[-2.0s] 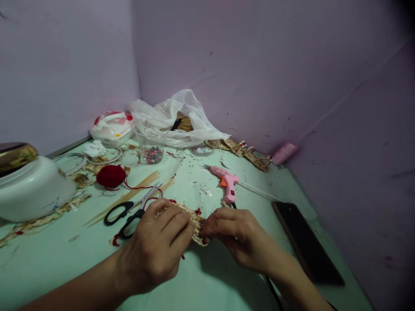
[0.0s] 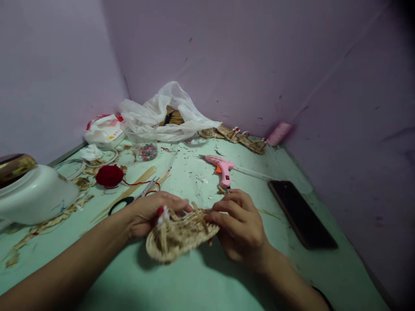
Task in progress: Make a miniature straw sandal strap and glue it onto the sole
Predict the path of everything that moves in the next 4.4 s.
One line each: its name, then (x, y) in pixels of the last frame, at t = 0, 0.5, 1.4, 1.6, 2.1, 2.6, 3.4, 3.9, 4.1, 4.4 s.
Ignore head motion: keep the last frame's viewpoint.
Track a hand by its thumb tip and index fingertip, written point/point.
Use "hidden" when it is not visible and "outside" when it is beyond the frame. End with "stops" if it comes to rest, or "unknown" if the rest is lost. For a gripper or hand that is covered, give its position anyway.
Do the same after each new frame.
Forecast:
miniature woven straw sandal: (182, 234) (194, 208) (198, 207) (200, 207) (181, 233) (181, 236) (181, 236) (181, 236) (181, 236) (183, 233)
left hand: (188, 203)/(190, 209) (191, 211)/(195, 200) (186, 209)/(186, 214) (186, 209)/(187, 214) (185, 218)/(188, 214) (201, 197)/(208, 199) (98, 132)/(96, 130) (153, 183)/(155, 178) (160, 201)/(163, 206) (167, 203)/(162, 214)
right hand: (217, 221)/(205, 220) (207, 217)/(207, 214) (208, 215)/(206, 216) (207, 216)/(205, 215) (260, 178)/(229, 178) (255, 183)/(223, 189) (229, 204)/(229, 194) (218, 212)/(218, 217) (201, 238)/(204, 232) (200, 234)/(206, 223)

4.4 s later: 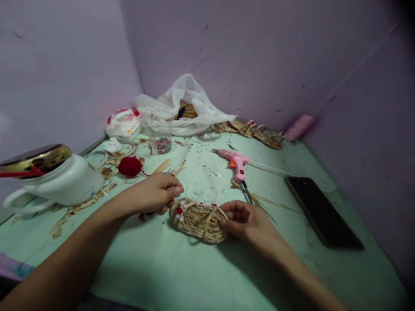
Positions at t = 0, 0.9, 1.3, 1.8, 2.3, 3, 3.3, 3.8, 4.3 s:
miniature woven straw sandal: (198, 221) (204, 207) (206, 206) (207, 206) (206, 207) (208, 200) (207, 200) (207, 201) (224, 206)
left hand: (184, 192)/(179, 202) (188, 195)/(190, 193) (198, 216)/(198, 218) (192, 211)/(194, 217) (196, 211)/(196, 207) (195, 199)/(198, 196) (194, 207)/(199, 201) (195, 208)/(200, 198) (212, 207)/(212, 199)
right hand: (217, 222)/(222, 213) (226, 216)/(228, 217) (220, 215)/(220, 215) (225, 216)/(224, 219) (223, 217)/(220, 208) (226, 204)/(220, 202) (225, 213)/(218, 209) (228, 208)/(227, 203) (227, 207)/(228, 193)

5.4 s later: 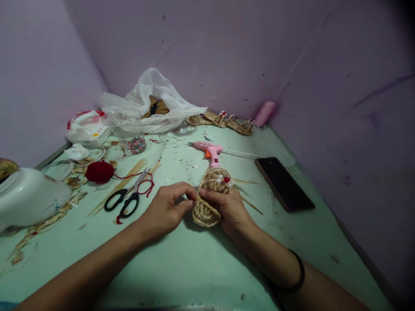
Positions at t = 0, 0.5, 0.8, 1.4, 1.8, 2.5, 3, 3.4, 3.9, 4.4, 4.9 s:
miniature woven straw sandal: (211, 198) (210, 196) (209, 193) (204, 185) (194, 174) (194, 188) (194, 188) (188, 180) (193, 172) (207, 178) (208, 180)
left hand: (192, 202)/(197, 204) (193, 202)/(197, 197) (194, 196)/(187, 179) (194, 198)/(187, 207) (190, 192)/(185, 200) (177, 188)/(181, 197) (157, 168)/(145, 198) (170, 182)/(164, 187) (176, 185)/(175, 186) (167, 190)/(166, 194) (119, 204)/(126, 194)
right hand: (200, 191)/(205, 188) (199, 189)/(204, 187) (202, 187)/(205, 183) (204, 187)/(198, 185) (202, 188)/(204, 185) (212, 194)/(212, 159) (206, 191)/(204, 177) (221, 171)/(217, 166) (214, 181)/(215, 179) (215, 176)/(215, 190) (213, 179)/(210, 191)

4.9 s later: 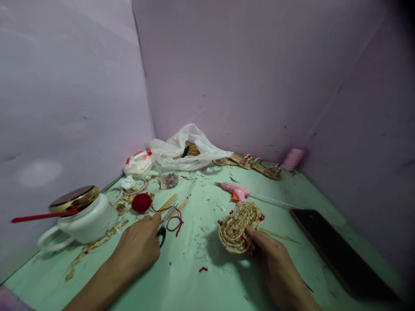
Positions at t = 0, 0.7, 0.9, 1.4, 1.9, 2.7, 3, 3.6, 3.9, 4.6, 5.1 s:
miniature woven straw sandal: (240, 227) (242, 227) (243, 228) (236, 231) (226, 256) (242, 294) (244, 260) (247, 262) (248, 253) (249, 262) (249, 264)
black-handled scissors: (163, 225) (173, 233) (178, 237) (199, 216) (196, 220) (217, 230) (195, 208) (212, 217) (218, 239) (216, 243) (216, 243)
right hand: (246, 227)/(242, 240) (249, 228)/(235, 229) (254, 228)/(239, 233) (246, 235)/(237, 246) (278, 215)/(254, 217) (235, 285)/(228, 284) (238, 243)/(233, 243) (238, 242)/(232, 237) (244, 235)/(240, 234) (240, 244)/(239, 245) (237, 250)/(239, 253)

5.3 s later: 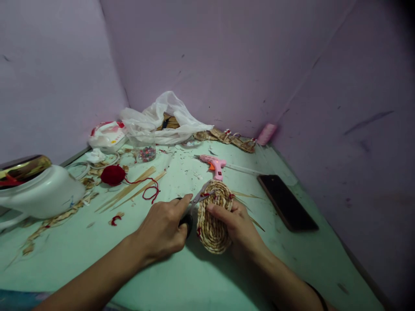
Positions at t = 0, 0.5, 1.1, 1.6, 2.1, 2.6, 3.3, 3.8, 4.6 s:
miniature woven straw sandal: (215, 217) (215, 217) (213, 219) (210, 220) (213, 219) (213, 220) (213, 217) (212, 218) (208, 224)
black-handled scissors: (190, 208) (189, 209) (188, 210) (189, 210) (188, 210) (189, 211) (190, 208) (172, 189) (192, 188)
left hand: (181, 224)/(195, 200) (179, 224)/(194, 200) (179, 226)/(194, 197) (178, 225)/(191, 192) (178, 224)/(192, 198) (177, 225)/(190, 200) (172, 222)/(191, 199) (183, 199)/(180, 184) (187, 203)/(194, 184)
right hand: (208, 206)/(208, 210) (207, 208)/(208, 211) (204, 211)/(204, 216) (201, 215)/(201, 218) (204, 212)/(205, 215) (205, 210)/(207, 214) (204, 214)/(206, 217) (203, 209)/(202, 208) (197, 217)/(200, 217)

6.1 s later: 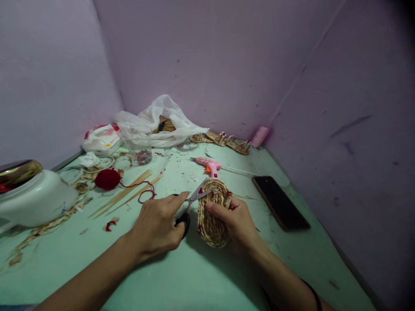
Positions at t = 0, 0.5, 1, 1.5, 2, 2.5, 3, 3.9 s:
miniature woven straw sandal: (215, 213) (214, 215) (216, 213) (213, 217) (214, 218) (204, 237) (196, 186) (222, 197)
black-handled scissors: (189, 204) (185, 206) (186, 205) (186, 205) (185, 205) (180, 196) (159, 182) (191, 205)
left hand: (178, 219)/(189, 196) (172, 220)/(191, 199) (176, 220)/(186, 190) (172, 221)/(187, 193) (175, 219)/(191, 200) (189, 210)/(188, 193) (173, 188)/(169, 179) (202, 212)/(200, 201)
right hand: (206, 205)/(209, 206) (205, 206)/(209, 208) (207, 204)/(209, 205) (204, 209)/(206, 212) (205, 207)/(205, 207) (193, 235)/(190, 231) (230, 183)/(232, 180) (212, 197)/(210, 194)

